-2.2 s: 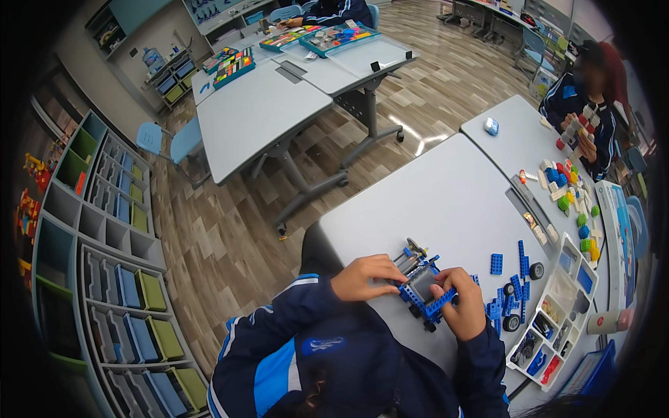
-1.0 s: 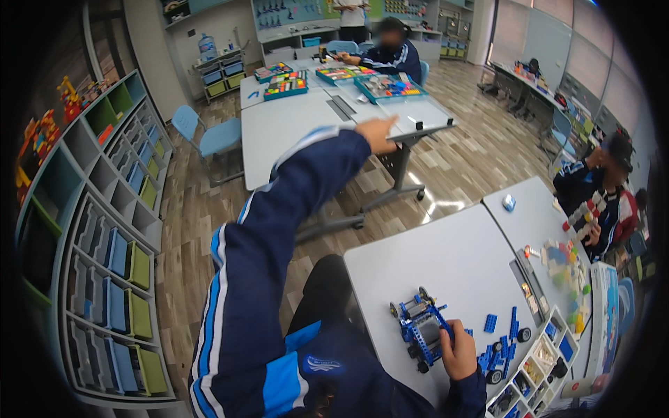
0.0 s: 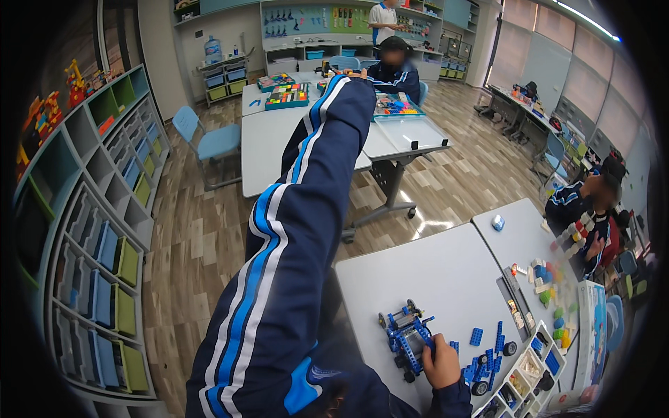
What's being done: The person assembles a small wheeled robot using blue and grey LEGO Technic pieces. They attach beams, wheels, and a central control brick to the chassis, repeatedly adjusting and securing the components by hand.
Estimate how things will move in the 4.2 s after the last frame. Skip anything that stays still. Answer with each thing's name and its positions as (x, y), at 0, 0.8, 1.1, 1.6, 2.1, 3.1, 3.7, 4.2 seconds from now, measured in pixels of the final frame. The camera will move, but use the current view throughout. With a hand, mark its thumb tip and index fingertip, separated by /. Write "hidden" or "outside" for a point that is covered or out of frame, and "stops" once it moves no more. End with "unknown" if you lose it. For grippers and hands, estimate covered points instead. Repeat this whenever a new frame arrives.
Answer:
left hand: (366, 102)/(366, 82) (390, 130)/(395, 116) (406, 286)/(424, 283) (418, 327)/(432, 323) (417, 319)/(426, 317) (402, 315)/(417, 313) stops
right hand: (425, 348)/(431, 343) (422, 350)/(427, 347) (421, 351)/(425, 347) (421, 349)/(425, 345) (429, 351)/(431, 342) (417, 340)/(425, 328) stops

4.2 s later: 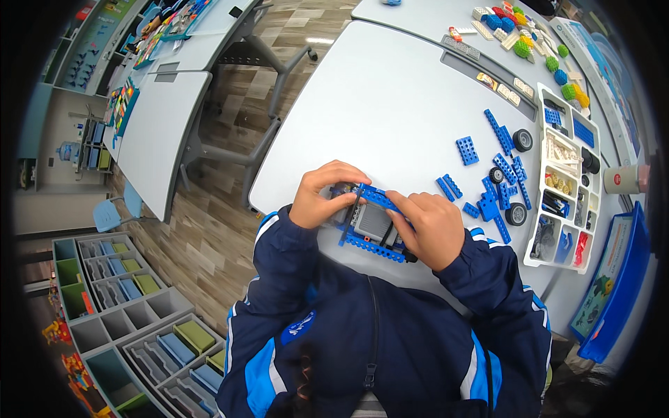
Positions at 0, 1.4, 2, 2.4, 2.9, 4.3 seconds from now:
blue and grey wheeled LEGO robot chassis: (371, 220) (384, 229) (367, 221) (350, 216) (336, 202) (359, 196)
left hand: (355, 198)/(366, 179) (370, 262)/(403, 202) (359, 245)/(391, 186) (344, 237)/(368, 176) (335, 194)/(335, 149) (337, 232)/(332, 216)
right hand: (394, 214)/(391, 195) (474, 212)/(474, 175) (482, 198)/(486, 171) (476, 197)/(483, 175) (476, 195)/(482, 174) (387, 222)/(382, 217)

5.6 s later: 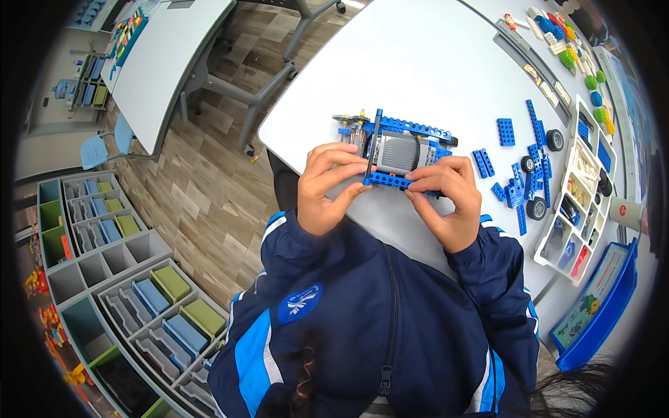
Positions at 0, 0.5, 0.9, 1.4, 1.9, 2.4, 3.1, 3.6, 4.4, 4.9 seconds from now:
blue and grey wheeled LEGO robot chassis: (396, 153) (397, 156) (405, 159) (408, 159) (395, 158) (397, 161) (394, 161) (391, 159) (374, 170) (373, 178)
long blue Technic beam: (533, 118) (533, 118) (533, 118) (533, 118) (528, 122) (452, 169) (451, 160) (448, 170) (444, 157) (460, 180)
left hand: (359, 185)/(364, 166) (364, 188)/(367, 169) (368, 197)/(366, 146) (397, 190)/(419, 120) (390, 190)/(408, 120) (416, 146)/(424, 116) (425, 132)/(430, 125) (423, 132)/(435, 127) (386, 132)/(398, 120) (339, 159)/(355, 147)
right hand: (418, 192)/(417, 187) (466, 188)/(472, 175) (514, 194)/(522, 186) (531, 171)/(539, 156) (533, 140)/(536, 132) (459, 193)/(454, 175) (461, 186)/(469, 181) (446, 186)/(459, 197) (447, 184)/(454, 164) (451, 191)/(445, 179)

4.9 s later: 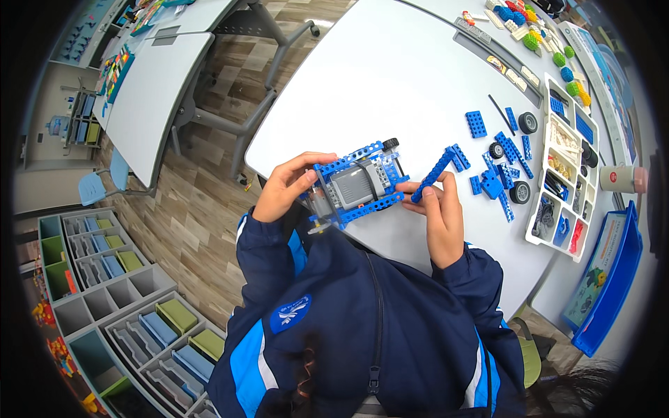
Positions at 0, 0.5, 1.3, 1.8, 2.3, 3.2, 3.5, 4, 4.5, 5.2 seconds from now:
blue and grey wheeled LEGO robot chassis: (353, 186) (400, 183) (399, 182) (398, 183) (397, 183) (395, 184) (396, 185) (400, 183) stops
long blue Technic beam: (433, 175) (496, 137) (431, 151) (429, 152) (428, 153) (427, 154) (427, 160) (423, 164) stops
left hand: (318, 172)/(334, 160) (362, 181)/(373, 162) (406, 128)/(413, 138) (408, 129)/(414, 137) (409, 128)/(416, 137) (407, 132)/(413, 140) (405, 133)/(410, 141) (399, 142)/(404, 143) (398, 142)/(402, 149) (404, 140)/(405, 149)
right hand: (429, 187)/(421, 177) (491, 164)/(493, 151) (445, 167)/(448, 156) (451, 167)/(441, 165) (455, 165)/(437, 165) (452, 169)/(435, 166) (455, 174)/(435, 167) (439, 191)/(430, 174) (437, 191)/(428, 180) (440, 189)/(430, 180)

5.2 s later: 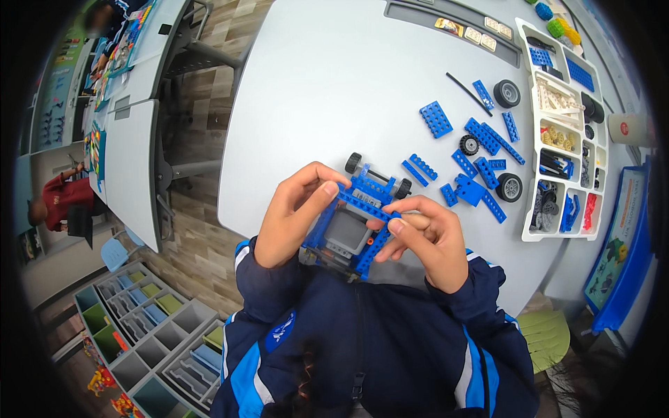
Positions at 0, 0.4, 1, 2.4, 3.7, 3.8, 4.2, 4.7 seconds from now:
left hand: (337, 183)/(347, 186) (338, 184)/(348, 184) (340, 183)/(353, 179) (337, 186)/(350, 191) (339, 193)/(351, 181) (340, 196)/(352, 183) (334, 186)/(351, 176) (333, 188)/(351, 182)
right hand: (395, 223)/(386, 210) (393, 222)/(384, 208) (395, 216)/(384, 201) (391, 217)/(384, 201) (407, 194)/(389, 197) (406, 195)/(387, 199) (407, 196)/(388, 199) (405, 202)/(384, 204)

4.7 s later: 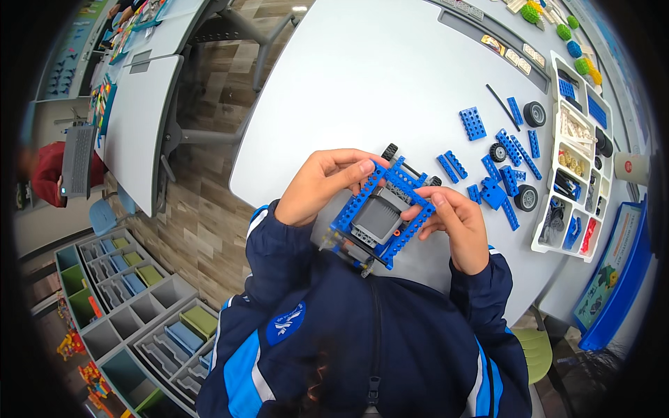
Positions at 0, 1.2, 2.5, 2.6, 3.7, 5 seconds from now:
left hand: (371, 168)/(385, 167) (375, 184)/(388, 168) stops
right hand: (437, 194)/(413, 194) (435, 206)/(415, 197) (427, 210)/(415, 196) (427, 209)/(415, 195) (429, 207)/(409, 194) (422, 213)/(406, 196)

